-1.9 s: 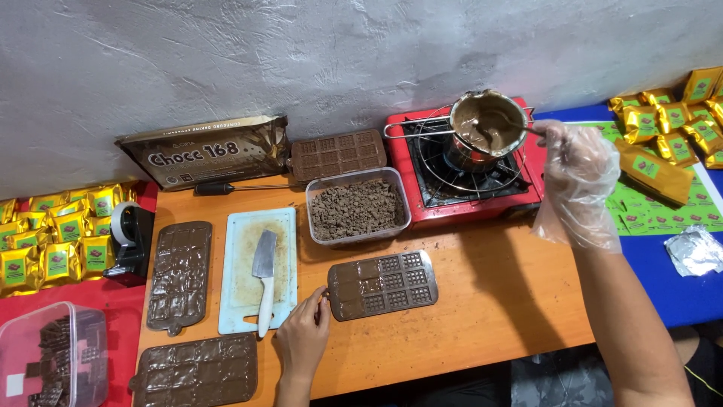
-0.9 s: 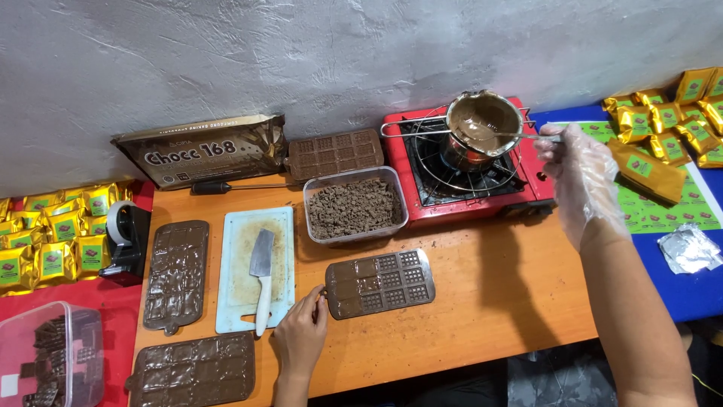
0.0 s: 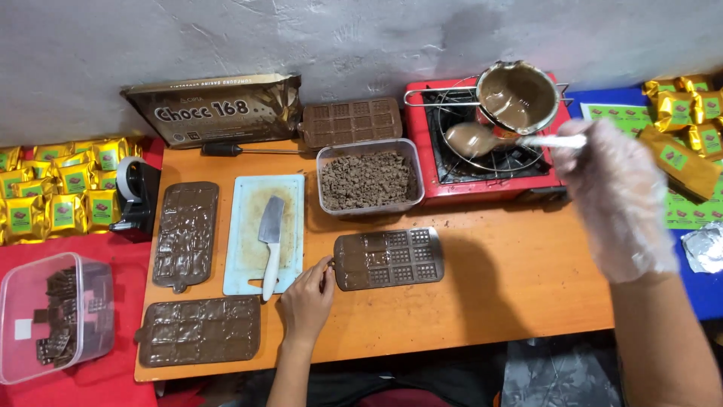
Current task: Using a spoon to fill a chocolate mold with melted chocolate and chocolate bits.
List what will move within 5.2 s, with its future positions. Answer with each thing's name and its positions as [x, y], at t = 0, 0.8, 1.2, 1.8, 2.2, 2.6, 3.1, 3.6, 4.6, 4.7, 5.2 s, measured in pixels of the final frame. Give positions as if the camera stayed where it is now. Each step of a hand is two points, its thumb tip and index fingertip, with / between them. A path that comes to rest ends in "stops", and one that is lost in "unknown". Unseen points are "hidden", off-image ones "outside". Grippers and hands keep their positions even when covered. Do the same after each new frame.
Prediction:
metal spoon: [514, 140] [408, 256] [408, 253] [408, 257] [409, 255] [409, 256] [404, 263] [415, 268] [408, 261] [410, 264] [401, 262]
right hand: [593, 117]/[570, 134] [449, 245]/[436, 249] [447, 250]/[437, 252] [453, 259]/[439, 260] [458, 264]/[444, 263] [463, 273]/[448, 270] [449, 275]/[436, 273] [470, 293]/[449, 285] [459, 279]/[441, 273] [462, 283]/[444, 277] [441, 277]/[427, 273]

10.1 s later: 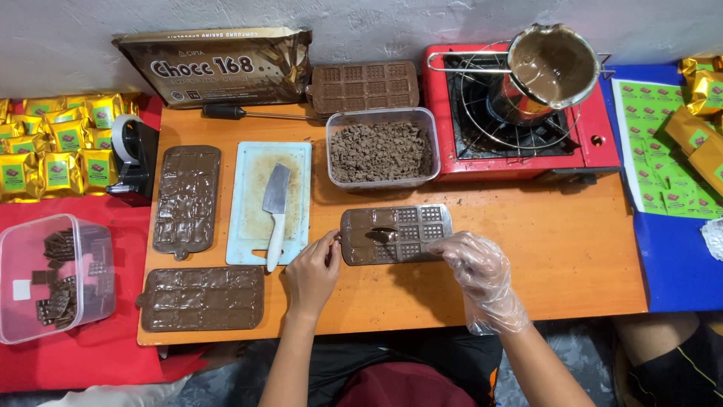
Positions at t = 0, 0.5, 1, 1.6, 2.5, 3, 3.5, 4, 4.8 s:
metal spoon: [407, 241] [411, 241] [423, 245] [424, 247] [426, 245] [426, 232] stops
right hand: [445, 254]/[431, 252] [450, 255]/[436, 251] [463, 259]/[450, 256] [465, 261]/[450, 257] [467, 260]/[452, 255] [463, 245]/[450, 243] stops

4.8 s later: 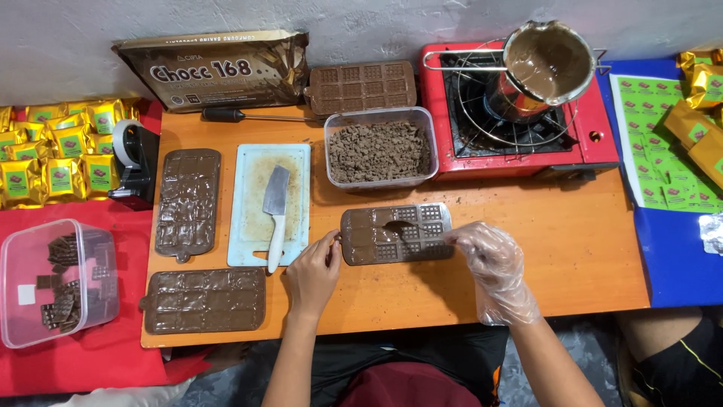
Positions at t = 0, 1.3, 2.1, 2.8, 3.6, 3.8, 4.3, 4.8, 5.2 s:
metal spoon: [424, 231] [428, 232] [412, 245] stops
right hand: [459, 239]/[449, 242] [466, 243]/[455, 246] [448, 254]/[437, 254] [448, 252]/[437, 255] [457, 255]/[446, 258] [462, 253]/[448, 257] [459, 253]/[450, 258] [451, 255]/[449, 251] [450, 258]/[445, 255]

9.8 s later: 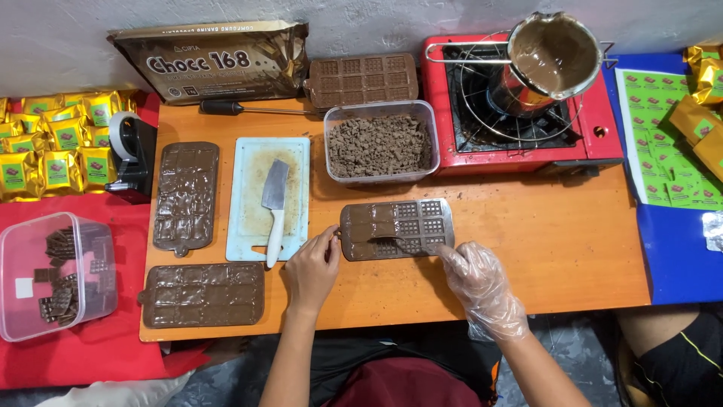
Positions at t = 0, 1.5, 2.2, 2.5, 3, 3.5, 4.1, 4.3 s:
right hand: [450, 253]/[444, 254] [443, 243]/[436, 244] [440, 241]/[434, 241] [456, 248]/[448, 248] [459, 250]/[451, 251] stops

